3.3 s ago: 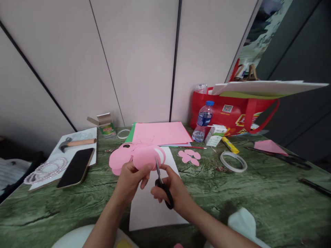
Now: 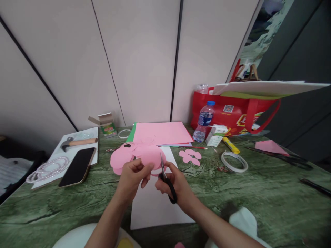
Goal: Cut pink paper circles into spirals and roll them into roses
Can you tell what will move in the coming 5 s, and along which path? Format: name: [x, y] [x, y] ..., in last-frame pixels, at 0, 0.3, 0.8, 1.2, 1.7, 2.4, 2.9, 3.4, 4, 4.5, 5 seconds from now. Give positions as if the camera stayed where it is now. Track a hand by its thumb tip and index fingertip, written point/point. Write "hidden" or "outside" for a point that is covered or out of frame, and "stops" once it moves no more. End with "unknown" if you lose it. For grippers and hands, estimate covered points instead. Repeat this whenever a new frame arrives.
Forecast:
left hand: [155, 164]/[150, 173] [154, 165]/[147, 175] [153, 163]/[145, 173] [153, 162]/[150, 170] [158, 169]/[154, 179] [156, 167]/[151, 178] [153, 164]/[148, 176] [153, 161]/[153, 175] [158, 167]/[156, 181] stops
right hand: [153, 184]/[159, 167] [153, 181]/[159, 167] [154, 183]/[159, 167] [154, 182]/[158, 168] [153, 187]/[159, 167] [154, 181]/[159, 167] [154, 180]/[158, 166] [154, 182]/[158, 169] [153, 185]/[158, 170] [153, 185]/[158, 177] [153, 184]/[157, 176]

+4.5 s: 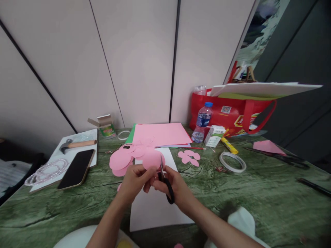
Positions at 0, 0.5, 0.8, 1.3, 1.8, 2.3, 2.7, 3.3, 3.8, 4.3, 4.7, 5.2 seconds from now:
left hand: [156, 167]/[155, 181] [155, 166]/[153, 181] [155, 166]/[153, 179] [154, 165]/[153, 178] [153, 164]/[151, 177] [154, 166]/[152, 180] [153, 164]/[151, 178] [150, 162]/[149, 177] [147, 160]/[147, 175] [151, 162]/[151, 178] [155, 168]/[151, 182] [153, 165]/[149, 180]

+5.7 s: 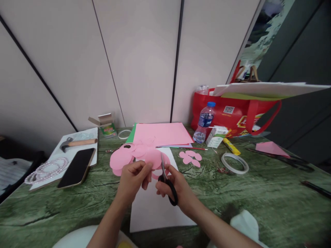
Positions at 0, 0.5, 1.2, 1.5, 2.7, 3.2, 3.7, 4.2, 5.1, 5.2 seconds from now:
left hand: [152, 163]/[149, 180] [149, 161]/[148, 176] [155, 165]/[152, 180] [159, 170]/[153, 183] [150, 163]/[148, 178] [154, 166]/[150, 182] [158, 169]/[153, 183] [154, 165]/[150, 181] [145, 160]/[146, 174] [148, 161]/[149, 173]
right hand: [154, 183]/[159, 173] [154, 184]/[158, 173] [152, 189]/[155, 177] [152, 192]/[156, 176] [154, 187]/[156, 173] [152, 189]/[155, 177] [153, 189]/[158, 176] [153, 187]/[156, 175] stops

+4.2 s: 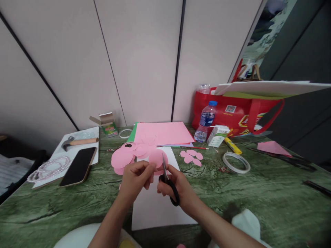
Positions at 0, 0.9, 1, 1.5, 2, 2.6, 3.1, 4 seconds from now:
pink paper circle cut into a spiral: [157, 159] [155, 159] [155, 158] [155, 159] [156, 160] [159, 162] [158, 162] [157, 166]
left hand: [155, 164]/[152, 179] [147, 158]/[148, 172] [149, 160]/[151, 172] [154, 162]/[154, 177] [155, 164]/[153, 179] [157, 166]/[154, 180] [154, 164]/[153, 177] [156, 166]/[153, 180]
right hand: [155, 185]/[158, 174] [154, 187]/[155, 175] [155, 185]/[156, 174] [154, 187]/[156, 179] [154, 190]/[155, 180] [154, 193]/[157, 179] [155, 190]/[158, 182] [158, 179]/[161, 179]

